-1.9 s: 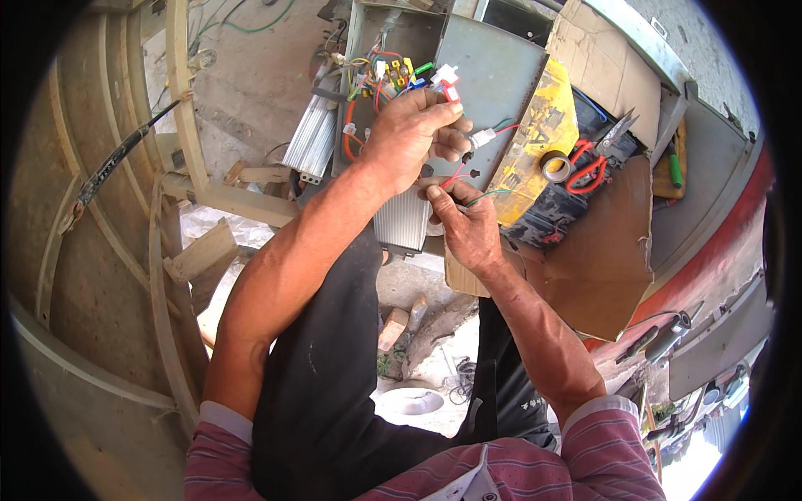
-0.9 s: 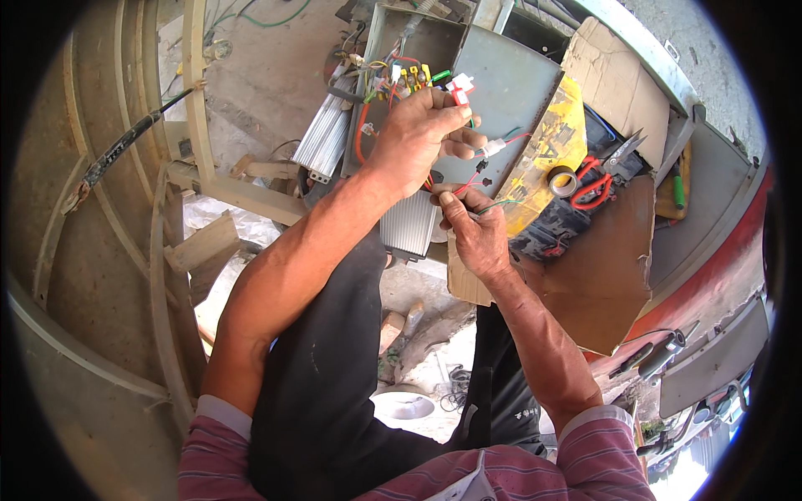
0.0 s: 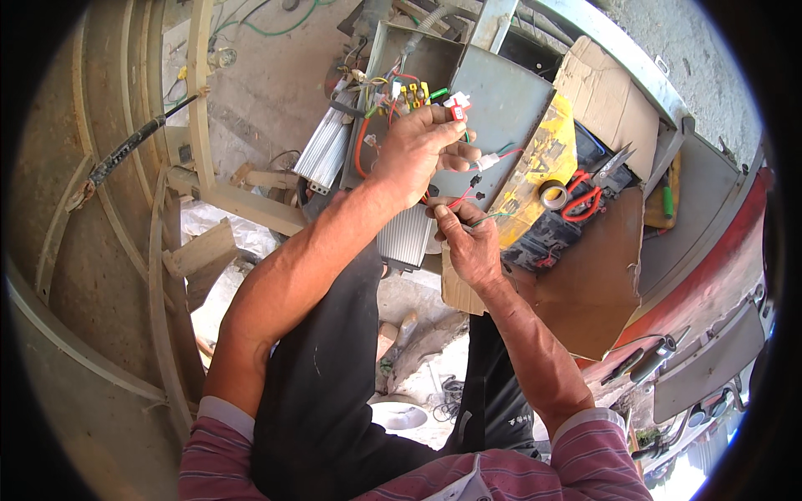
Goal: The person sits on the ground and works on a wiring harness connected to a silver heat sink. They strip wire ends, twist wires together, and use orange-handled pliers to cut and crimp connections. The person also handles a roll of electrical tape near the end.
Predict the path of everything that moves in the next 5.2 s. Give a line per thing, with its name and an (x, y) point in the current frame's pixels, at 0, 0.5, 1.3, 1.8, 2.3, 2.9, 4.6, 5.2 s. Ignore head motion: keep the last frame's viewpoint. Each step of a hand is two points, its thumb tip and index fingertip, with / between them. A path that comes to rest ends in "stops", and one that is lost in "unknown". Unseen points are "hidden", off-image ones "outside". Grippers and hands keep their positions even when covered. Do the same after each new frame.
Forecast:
red plastic wire connector: (457, 113) (467, 116) (485, 129) stops
multicolored wiring harness: (424, 140) (425, 142) (414, 123) (418, 130) (429, 165) (418, 142) (413, 138) (416, 134)
left hand: (459, 122)/(464, 118) (463, 132)/(470, 128) (454, 190)/(460, 180) (458, 189)/(460, 180) (370, 87)/(327, 4) (402, 179)/(406, 164) (508, 247)/(538, 216) (486, 227)/(488, 209)
right hand: (437, 208)/(427, 205) (438, 207)/(427, 205) (438, 211)/(435, 205) (457, 201)/(449, 203) (463, 200)/(451, 199) (456, 209)/(449, 207) (481, 204)/(475, 195) (464, 239)/(461, 224)

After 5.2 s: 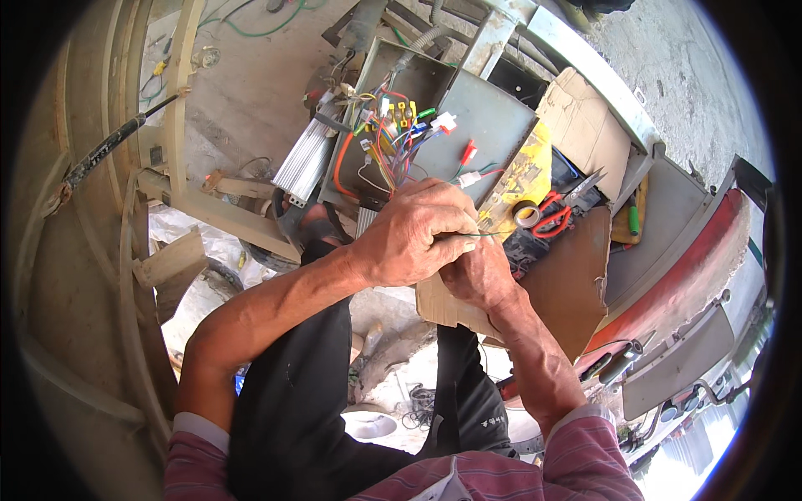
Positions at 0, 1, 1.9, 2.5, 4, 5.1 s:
multicolored wiring harness: (401, 153) (406, 153) (400, 153) (392, 157) (386, 149) (382, 151)
left hand: (468, 247)/(470, 229) (403, 189)/(399, 194) (398, 183)/(388, 191) (373, 144)/(368, 150) (353, 106)/(358, 100) (353, 116)/(358, 114)
right hand: (441, 255)/(438, 241) (446, 236)/(446, 229) (477, 202)/(490, 169) (440, 166)/(439, 175) (368, 107)/(370, 108) (371, 105)/(376, 102)

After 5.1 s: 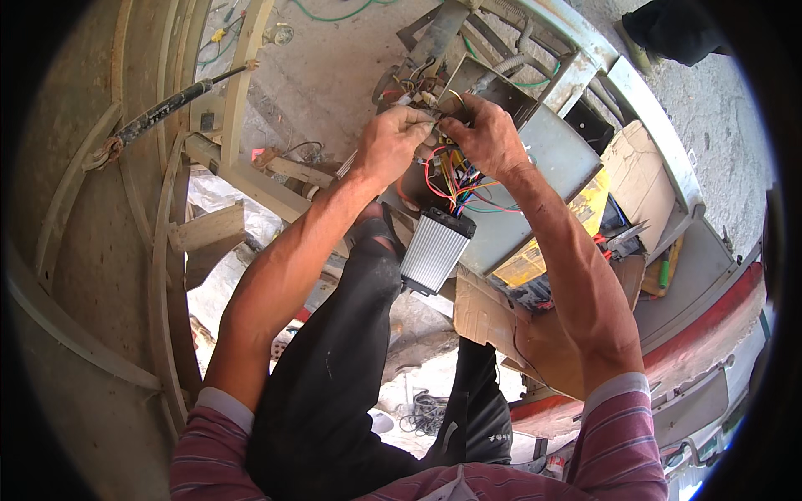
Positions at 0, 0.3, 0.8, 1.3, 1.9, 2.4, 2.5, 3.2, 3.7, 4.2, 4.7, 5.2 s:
orange-handled scissors: (610, 242) (610, 242) (610, 242) (610, 242) hidden hidden hidden hidden (522, 358) (440, 209) (456, 179) (457, 188)
multicolored wiring harness: (451, 165) (453, 170) (461, 171) (468, 168) (459, 166) (458, 165) (457, 166) (461, 165) (462, 161) (465, 167) (474, 176) (471, 174)
left hand: (429, 126)/(432, 124) (449, 136)/(451, 139) (452, 150)/(460, 133) (530, 280)/(537, 270) (572, 287)/(585, 274) (582, 286)/(594, 274) (582, 285)/(593, 273) (583, 287)/(591, 276) (530, 345)/(538, 351) (396, 226)/(403, 229) (428, 188)/(439, 150) (480, 201)/(470, 171)
right hand: (449, 119)/(453, 116) (456, 129)/(460, 144) (465, 121)/(475, 128) (480, 124)/(484, 137) (481, 138)/(480, 132) (475, 137)/(476, 127) (475, 137)/(476, 129) (475, 136)/(477, 130) (476, 132)/(473, 130) (480, 121)/(474, 126) (477, 119)/(461, 125) (464, 126)/(456, 134)

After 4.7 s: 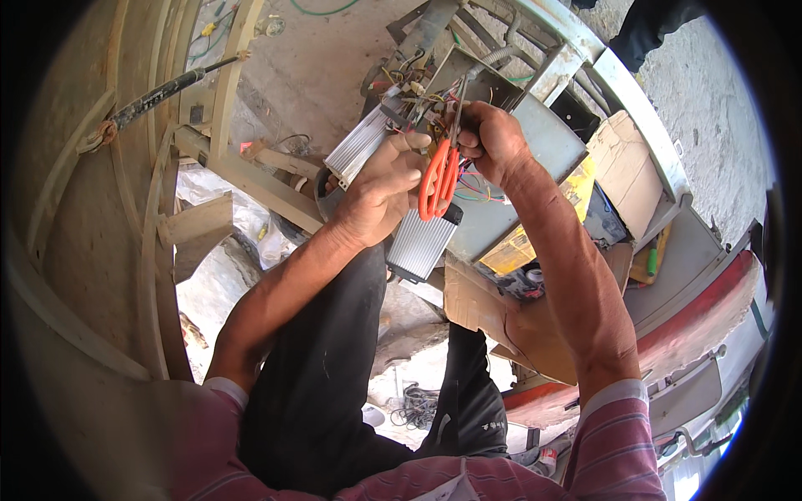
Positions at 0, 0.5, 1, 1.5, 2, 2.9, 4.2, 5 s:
orange-handled scissors: (444, 163) (444, 168) (399, 162) (396, 166) (406, 151) (391, 151) (399, 141) (394, 152)
multicolored wiring harness: (461, 163) (458, 161) (447, 162) stops
left hand: (416, 172)/(427, 136) (468, 186)/(457, 158) (414, 178)/(418, 174) (408, 190)/(415, 180) (419, 175)/(418, 169) (417, 175)/(422, 177) (410, 165)/(402, 163) (415, 174)/(432, 161)
right hand: (465, 108)/(449, 114) (452, 115)/(443, 122) (460, 119)/(456, 129) (465, 124)/(459, 134) stops

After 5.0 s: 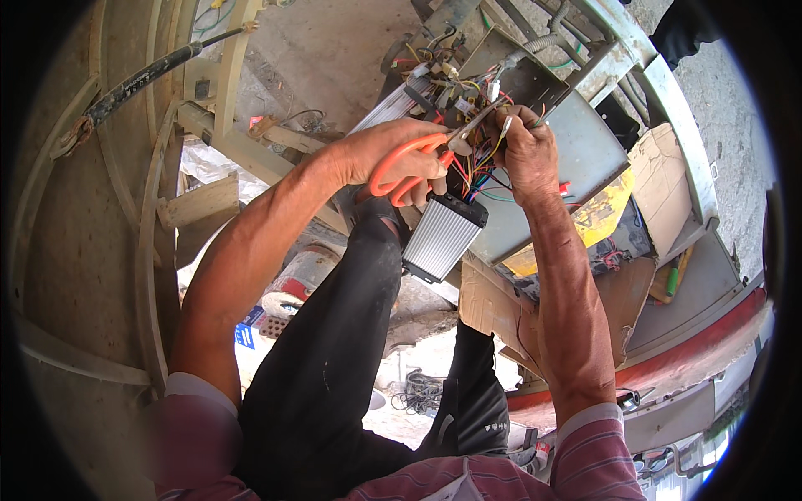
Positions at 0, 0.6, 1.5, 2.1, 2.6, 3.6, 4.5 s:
orange-handled scissors: (429, 155) (434, 147) (430, 156) (433, 153) (423, 156) (404, 173) (414, 232)
left hand: (441, 169)/(459, 153) (433, 162)/(426, 148) (446, 175)/(453, 169) (432, 156)/(425, 151) (436, 175)/(436, 168) (416, 198)/(430, 169) (412, 257)/(421, 228)

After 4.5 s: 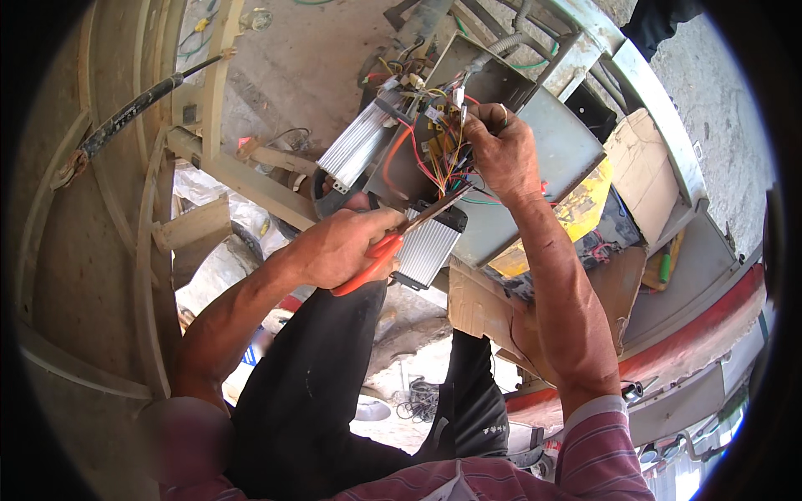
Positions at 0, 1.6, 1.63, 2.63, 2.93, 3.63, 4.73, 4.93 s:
orange-handled scissors: (393, 242) (405, 195) (406, 194) (403, 188) (407, 176) (409, 171) (412, 170) (416, 172)
left hand: (393, 266)/(401, 237) (418, 212)/(430, 190) (421, 208)/(430, 189) (413, 206)/(413, 199) (416, 192)/(430, 175) (426, 183)/(437, 163) (428, 185)/(432, 175) (428, 191)/(427, 181)

